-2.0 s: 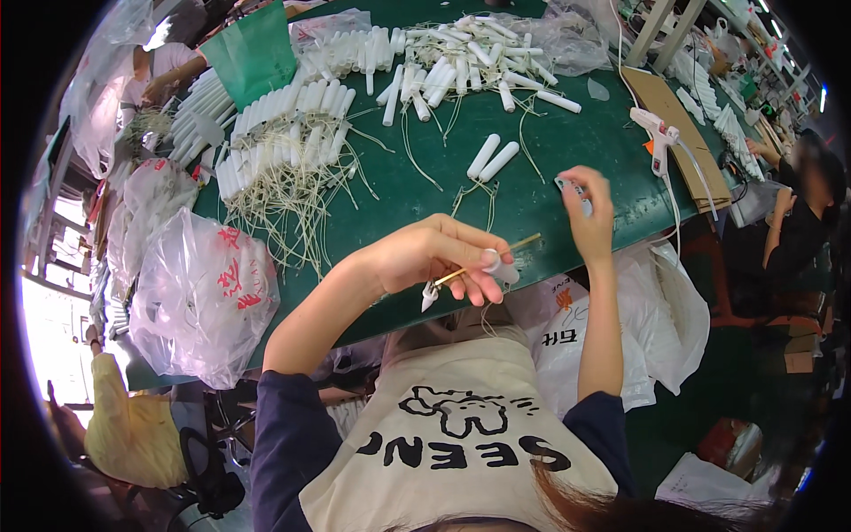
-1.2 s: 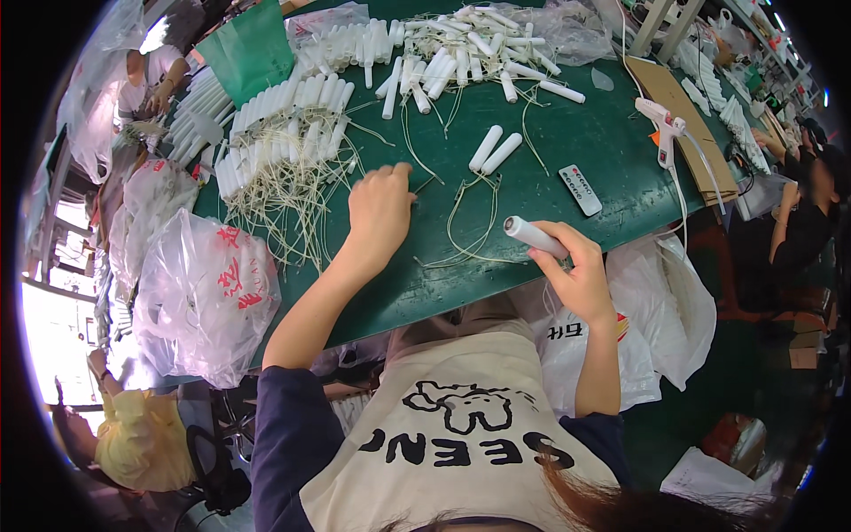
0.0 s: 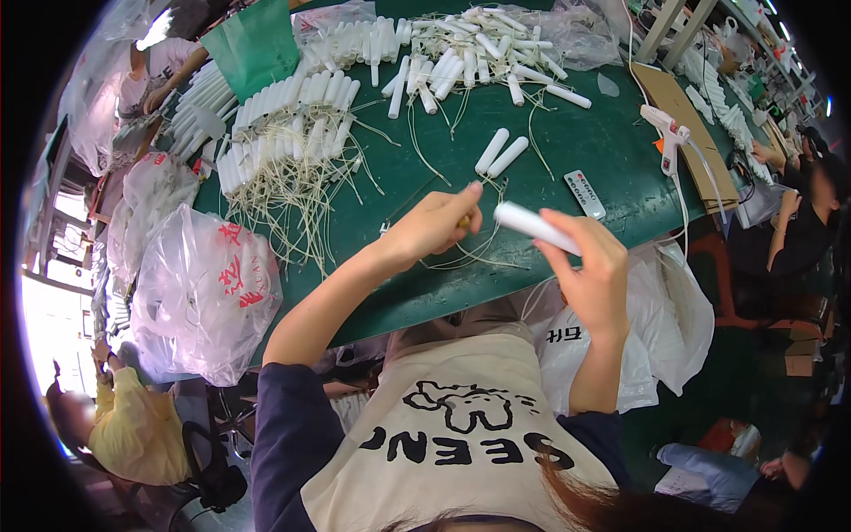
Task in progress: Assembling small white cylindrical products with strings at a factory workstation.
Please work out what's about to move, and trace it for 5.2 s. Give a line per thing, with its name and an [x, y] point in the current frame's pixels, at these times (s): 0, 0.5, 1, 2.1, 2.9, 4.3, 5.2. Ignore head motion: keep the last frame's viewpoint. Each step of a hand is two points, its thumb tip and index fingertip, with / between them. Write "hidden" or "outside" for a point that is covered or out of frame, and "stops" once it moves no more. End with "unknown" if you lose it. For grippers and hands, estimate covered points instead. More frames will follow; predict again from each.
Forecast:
white candle tube with string: [537, 229] [426, 152] hidden hidden hidden hidden hidden
white candle tube with string: hidden hidden hidden hidden hidden [416, 65] [582, 292]
yellow battery: [463, 226] [387, 136] hidden hidden hidden [401, 72] [503, 239]
left hand: [483, 191]/[477, 232] [419, 134]/[425, 149] [307, 73]/[284, 78] [396, 107]/[382, 103] [350, 39]/[329, 53] [422, 77]/[392, 90] [493, 218]/[517, 193]
right hand: [543, 244]/[542, 221] [529, 247]/[548, 198] [544, 238]/[543, 223] [538, 261]/[540, 251] [538, 237]/[538, 234] [539, 237]/[538, 237] [564, 308]/[552, 295]

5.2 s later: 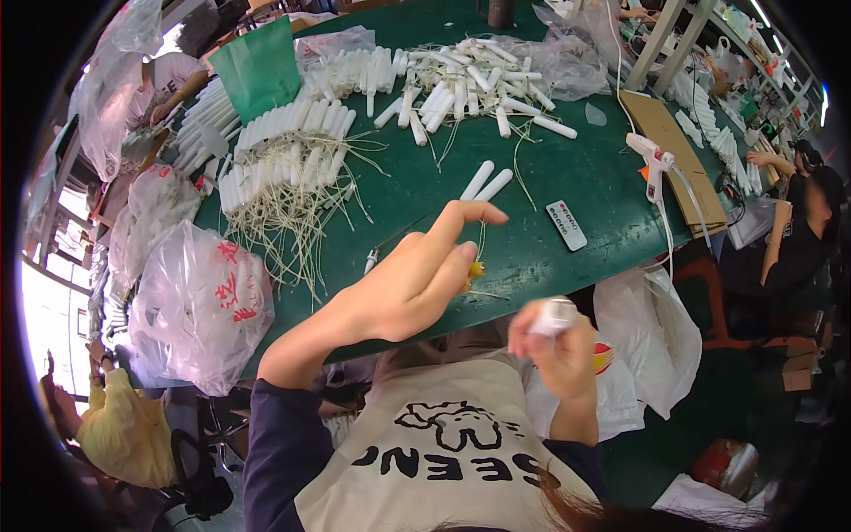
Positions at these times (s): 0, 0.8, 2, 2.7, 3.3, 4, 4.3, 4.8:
small remote control: [566, 225] [566, 225] [566, 225] [566, 225] [566, 225] [562, 216] [574, 222] [579, 291]
thin brass rod with white tip: [391, 241] [391, 241] hidden [425, 255] [461, 316] [438, 353] [446, 339] [454, 336]
white candle tube with string: [552, 319] [505, 309] [494, 310] [496, 309] [485, 318] [470, 345] [470, 339] [473, 335]
left hand: [465, 250]/[490, 226] [476, 289]/[517, 264] [437, 233]/[423, 211] [446, 241]/[445, 245] [478, 316]/[488, 318] [453, 351]/[469, 350] [453, 340]/[468, 341] [461, 337]/[476, 339]
right hand: [532, 334]/[523, 322] [486, 318]/[495, 300] [477, 320]/[485, 302] [479, 317]/[486, 299] [473, 329]/[478, 302] [555, 217]/[579, 211] [563, 222]/[579, 214] [583, 272]/[572, 283]

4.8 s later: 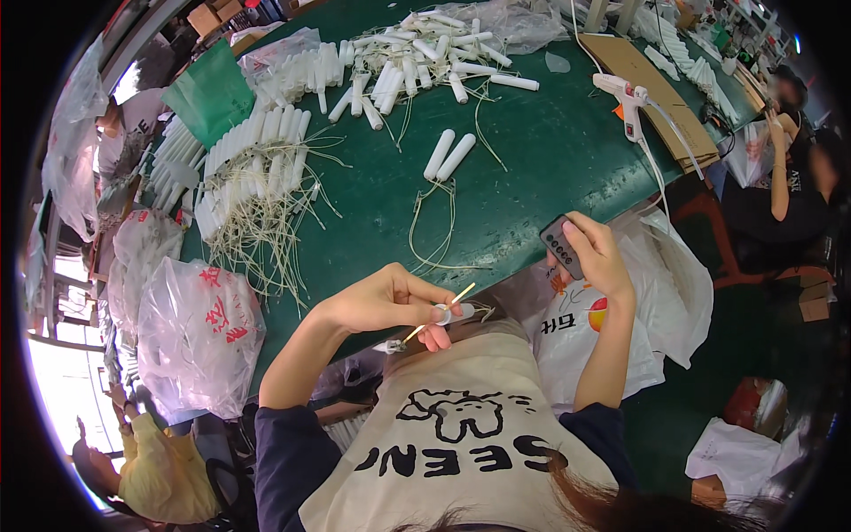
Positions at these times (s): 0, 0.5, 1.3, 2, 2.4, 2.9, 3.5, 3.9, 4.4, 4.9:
small remote control: [564, 246] [536, 188] stops
thin brass rod with white tip: [432, 317] [441, 318] [425, 267] [402, 225] [391, 205] stops
white candle tube with string: [453, 313] [460, 314] [459, 272] [488, 260] [460, 261] [454, 253] [383, 222] hidden hidden hidden
left hand: [440, 317]/[459, 315] [449, 317]/[468, 315] [434, 259]/[452, 261] [421, 193]/[420, 193] [451, 221]/[457, 265] [433, 209]/[443, 255] [372, 223]/[378, 220] [254, 112]/[239, 124] [272, 115]/[255, 119] [391, 105]/[376, 107]
right hand: [564, 225]/[555, 239] [543, 173]/[540, 189] [462, 294]/[455, 263] [506, 265]/[494, 241] [486, 265]/[465, 244] [486, 254]/[465, 232] [429, 279]/[439, 221] [504, 223]/[498, 215] [500, 231]/[495, 223] [490, 243]/[488, 233]

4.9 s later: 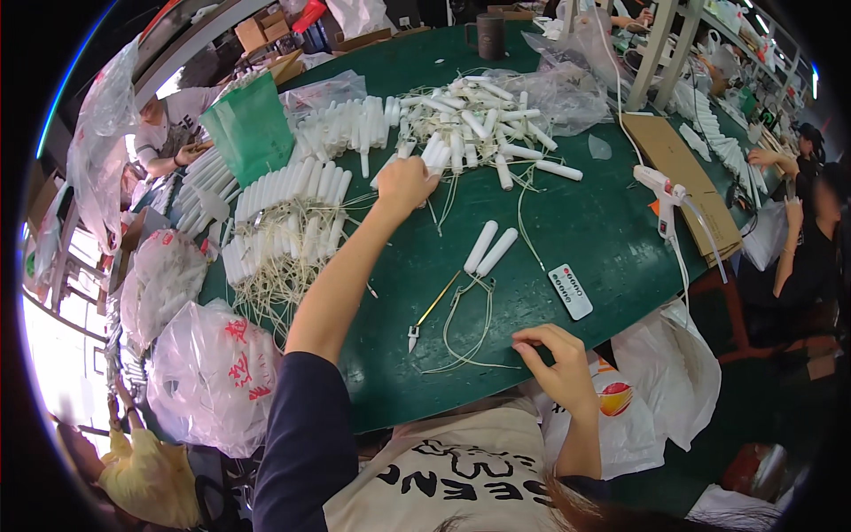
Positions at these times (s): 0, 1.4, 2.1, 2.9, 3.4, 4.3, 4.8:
thin brass rod with white tip: [433, 305] [433, 305] hidden hidden hidden [479, 309] [501, 388]
white candle tube with string: hidden [518, 419] [528, 378] [522, 375] [534, 374] [525, 364] [517, 388]
left hand: [436, 179]/[419, 178] [521, 429]/[498, 398] [494, 338]/[538, 313] [520, 343]/[545, 288] [489, 320]/[486, 272] [468, 316]/[467, 317] [504, 386]/[511, 389]
right hand: [522, 347]/[521, 337] [507, 431]/[529, 385] [521, 396]/[521, 374] [517, 391]/[512, 370] [525, 390]/[518, 372] [520, 381]/[516, 359] [513, 399]/[508, 376]

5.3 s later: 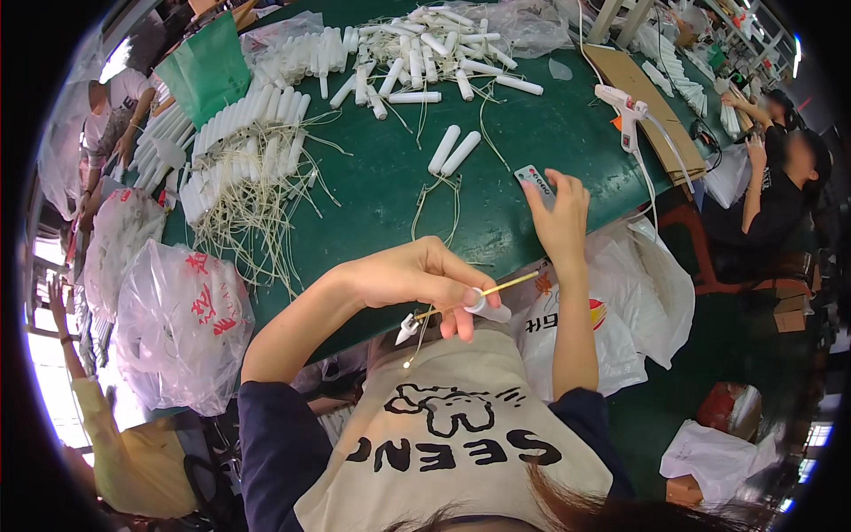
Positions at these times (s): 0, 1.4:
small remote control: [536, 185] [546, 243]
thin brass rod with white tip: [469, 297] [469, 276]
white candle tube with string: [487, 307] [488, 286]
left hand: [475, 299]/[490, 304] [477, 276]/[489, 284]
right hand: [528, 187]/[545, 176] [546, 218]/[536, 237]

